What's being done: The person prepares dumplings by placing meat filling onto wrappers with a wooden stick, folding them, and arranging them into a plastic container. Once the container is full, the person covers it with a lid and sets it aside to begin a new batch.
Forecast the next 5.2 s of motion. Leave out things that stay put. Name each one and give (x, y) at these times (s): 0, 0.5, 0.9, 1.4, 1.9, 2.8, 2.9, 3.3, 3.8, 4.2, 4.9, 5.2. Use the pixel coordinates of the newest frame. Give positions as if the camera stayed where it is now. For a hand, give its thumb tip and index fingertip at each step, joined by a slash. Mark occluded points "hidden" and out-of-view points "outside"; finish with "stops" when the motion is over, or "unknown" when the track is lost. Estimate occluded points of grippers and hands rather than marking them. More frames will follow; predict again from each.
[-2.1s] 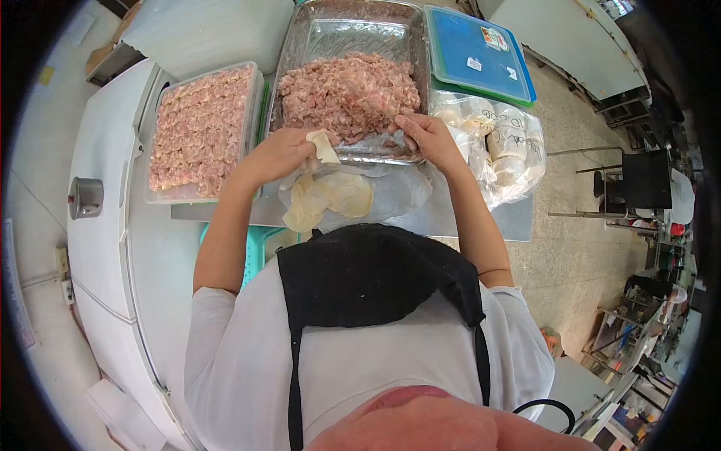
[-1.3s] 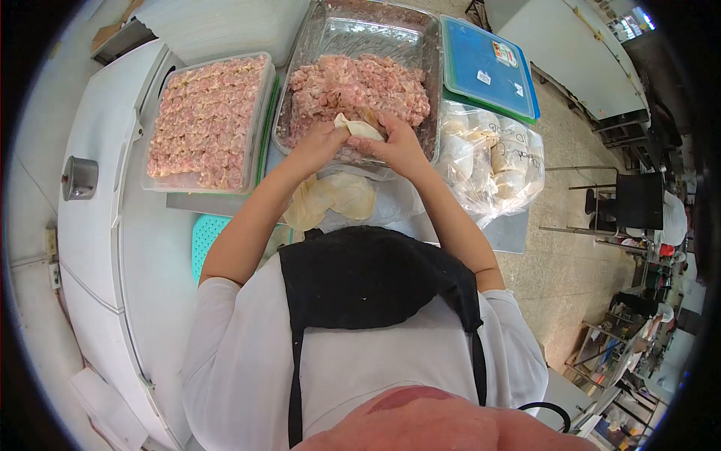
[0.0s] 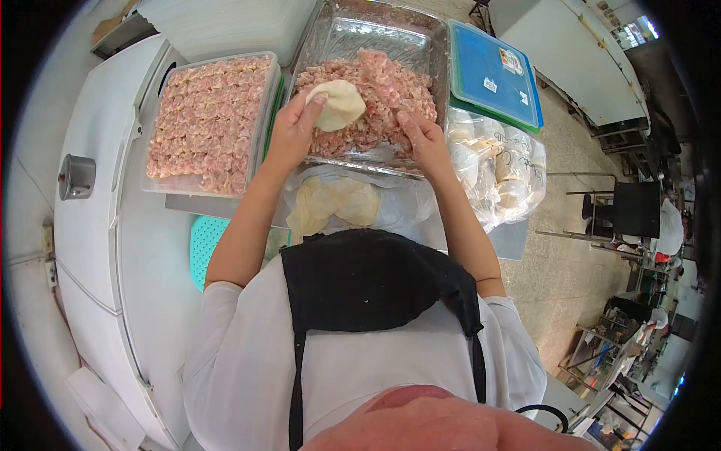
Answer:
wooden filling stick: (395, 117) (374, 115) (414, 93) (431, 69) (451, 35) (424, 70) (420, 71) (389, 91) (366, 112) (365, 127) (441, 130) (426, 129)
round dumpling wrapper: (336, 105) (324, 99) (328, 115) (325, 123) (324, 139) (332, 123) (331, 123) (333, 119) (343, 107) (332, 114) (395, 115) (395, 122)
left hand: (326, 97)/(331, 89) (274, 86)/(308, 81) (297, 86)/(327, 87) (299, 95)/(327, 96) (313, 100)/(332, 94) (318, 102)/(335, 100) (318, 101)/(337, 100) (316, 95)/(333, 94) (327, 85)/(343, 83) (299, 80)/(339, 81) (404, 125)/(406, 74) (407, 136)/(405, 118)
right hand: (399, 113)/(392, 122) (399, 130)/(400, 120) (447, 113)/(451, 111) (455, 91)/(460, 85) (492, 90)/(507, 50) (444, 81)/(445, 81) (443, 81)/(444, 81) (426, 115)/(427, 102) (400, 137)/(400, 120) (407, 149)/(404, 133) (470, 146)/(463, 147) (462, 140)/(452, 132)

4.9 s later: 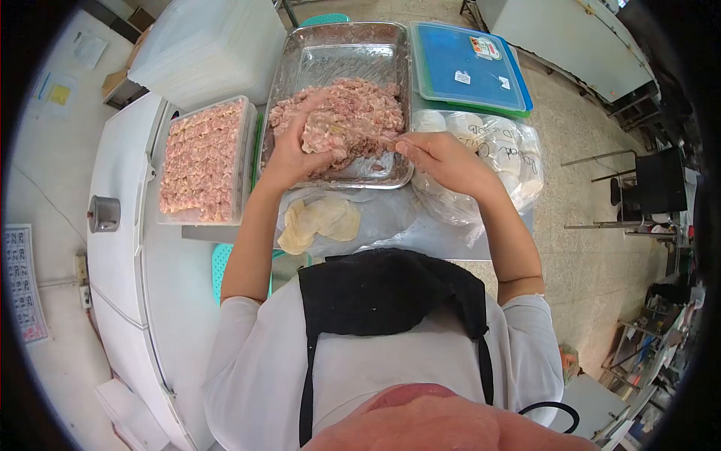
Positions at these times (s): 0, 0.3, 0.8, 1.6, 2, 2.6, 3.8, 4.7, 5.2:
wooden filling stick: (370, 136) (363, 139) (388, 114) (382, 119) (325, 158) (225, 188) (322, 167) (379, 147) (347, 178)
round dumpling wrapper: (323, 134) (339, 139) (328, 126) (323, 136) (293, 150) (168, 202) (186, 205) hidden hidden
loose bunch of dumpling wrappers: (299, 225) (299, 225) (299, 225) (299, 225) (299, 225) (299, 225) (299, 225) (297, 216) (329, 204)
left hand: (336, 141)/(324, 93) (352, 150)/(351, 132) (349, 134)/(335, 96) (346, 145)/(329, 108) (311, 166)/(301, 133) (175, 215)/(172, 189) (188, 209)/(190, 197) (294, 213)/(290, 205) (331, 211)/(324, 195)
right hand: (401, 146)/(403, 148) (403, 141)/(396, 135) (426, 124)/(421, 116) (419, 135)/(417, 128) (368, 163)/(366, 145) (249, 206)/(254, 188) (350, 185)/(355, 185) (395, 142)/(411, 141) (369, 176)/(376, 175)

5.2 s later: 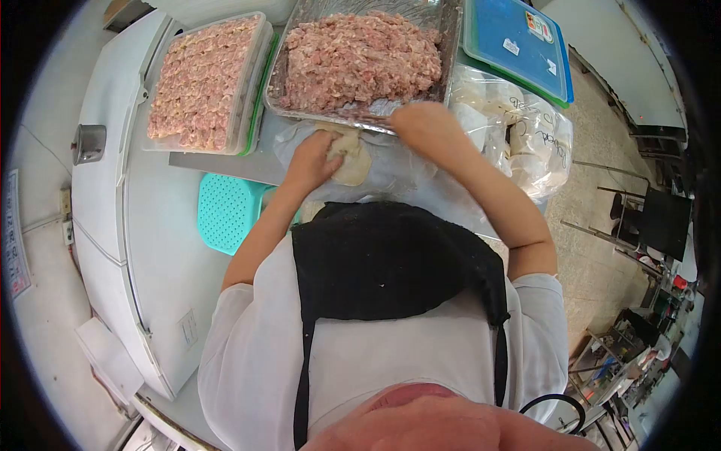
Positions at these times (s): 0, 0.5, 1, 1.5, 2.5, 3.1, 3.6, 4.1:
wooden filling stick: (370, 118) (420, 93) (399, 103) (368, 117) (363, 119) (353, 103) (373, 65) (385, 57)
round dumpling wrapper: hidden hidden (337, 150) (322, 149) (271, 103) (264, 52) (330, 44) (337, 34)
left hand: (341, 152)/(336, 132) (315, 154)/(317, 134) (343, 156)/(347, 146) (318, 153)/(318, 137) (246, 89)/(267, 76) (247, 42)/(257, 33) (279, 23)/(324, 13) (302, 1)/(344, 1)
right hand: (396, 122)/(403, 122) (439, 96)/(455, 101) (408, 106)/(423, 111) (391, 123)/(397, 124) (398, 120)/(413, 124) (375, 114)/(382, 123) (407, 88)/(410, 71) (429, 73)/(425, 57)

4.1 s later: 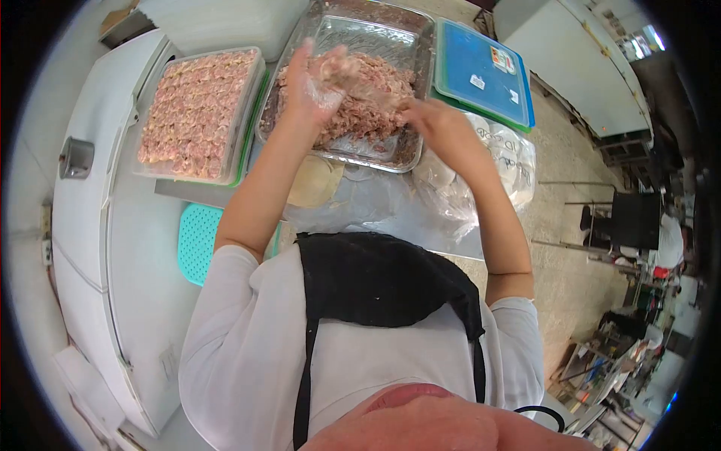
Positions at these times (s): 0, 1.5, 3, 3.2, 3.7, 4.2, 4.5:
wooden filling stick: (374, 97) (347, 101) (315, 145) (287, 143) (164, 82) (358, 119) (419, 142)
round dumpling wrapper: (331, 74) (310, 86) (155, 163) hidden hidden hidden hidden
left hand: (304, 42)/(338, 44) (322, 112)/(328, 81) (155, 166)/(162, 147) (159, 166)/(166, 146) (183, 176)/(192, 157) unknown
right hand: (411, 111)/(407, 97) (367, 115)/(371, 96) (321, 168)/(325, 161) (296, 155)/(303, 143) (204, 91)/(232, 68) unknown

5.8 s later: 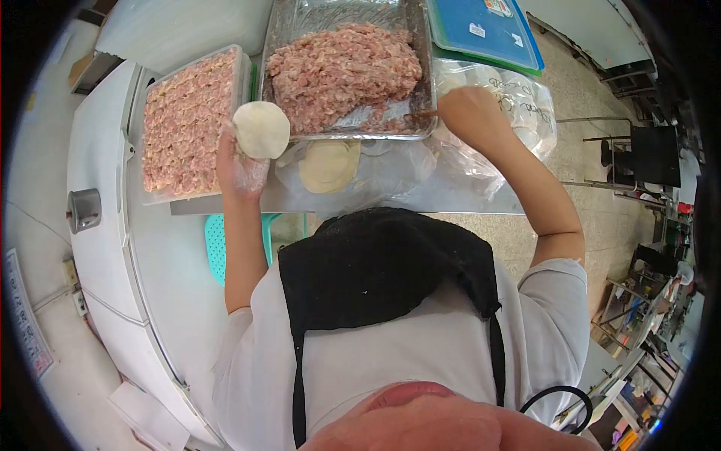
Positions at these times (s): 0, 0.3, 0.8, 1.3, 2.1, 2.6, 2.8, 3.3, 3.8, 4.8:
wooden filling stick: (420, 114) (380, 125) (368, 128) (312, 70) (365, 125) (326, 125) (313, 87) (340, 85) (376, 87) (346, 119)
round dumpling wrapper: (261, 130) (238, 120) (233, 114) (305, 76) (252, 98) (239, 105) (268, 89) (294, 80) (345, 85) (310, 112)
left hand: (235, 121)/(248, 105) (210, 117)/(220, 102) (209, 113)/(214, 100) (256, 73)/(284, 55) (201, 102)/(230, 78) (190, 114)/(218, 93) (211, 91)/(245, 72) (257, 54)/(288, 47) (377, 103)/(374, 66) (331, 129)/(320, 88)
right hand: (442, 116)/(445, 118) (415, 117)/(424, 119) (395, 127)/(404, 129) (351, 95)/(351, 90) (393, 116)/(402, 115) (350, 121)/(362, 120) (351, 96)/(355, 101) (389, 91)/(389, 79) (433, 99)/(422, 92) (406, 122)/(403, 99)

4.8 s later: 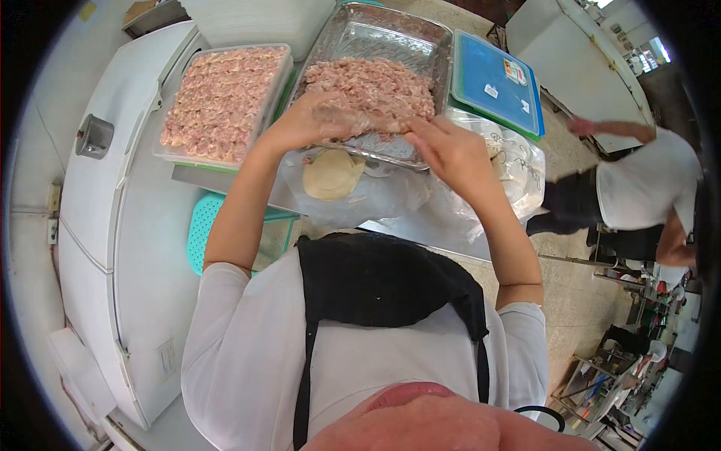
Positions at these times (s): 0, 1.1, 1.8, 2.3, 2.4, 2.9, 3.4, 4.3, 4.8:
wooden filling stick: (366, 122) (333, 124) (393, 133) (353, 142) (353, 141) (357, 140) (347, 133) (327, 120) (343, 120)
round dumpling wrapper: (335, 116) (178, 140) hidden hidden hidden hidden hidden hidden hidden
left hand: (350, 131)/(349, 98) (176, 146)/(175, 118) (227, 152)/(230, 138) (301, 156)/(302, 149) (297, 153)/(296, 144) (306, 133)/(308, 121) (306, 160)/(307, 151) (307, 159)/(317, 145) (324, 168)/(329, 160)
right hand: (414, 135)/(415, 118) (344, 158)/(350, 151) (408, 140)/(408, 143) (365, 141)/(371, 142) (367, 142)/(373, 145) (372, 142)/(377, 143) (340, 125)/(344, 126) (348, 121)/(354, 123) (352, 122)/(364, 129)

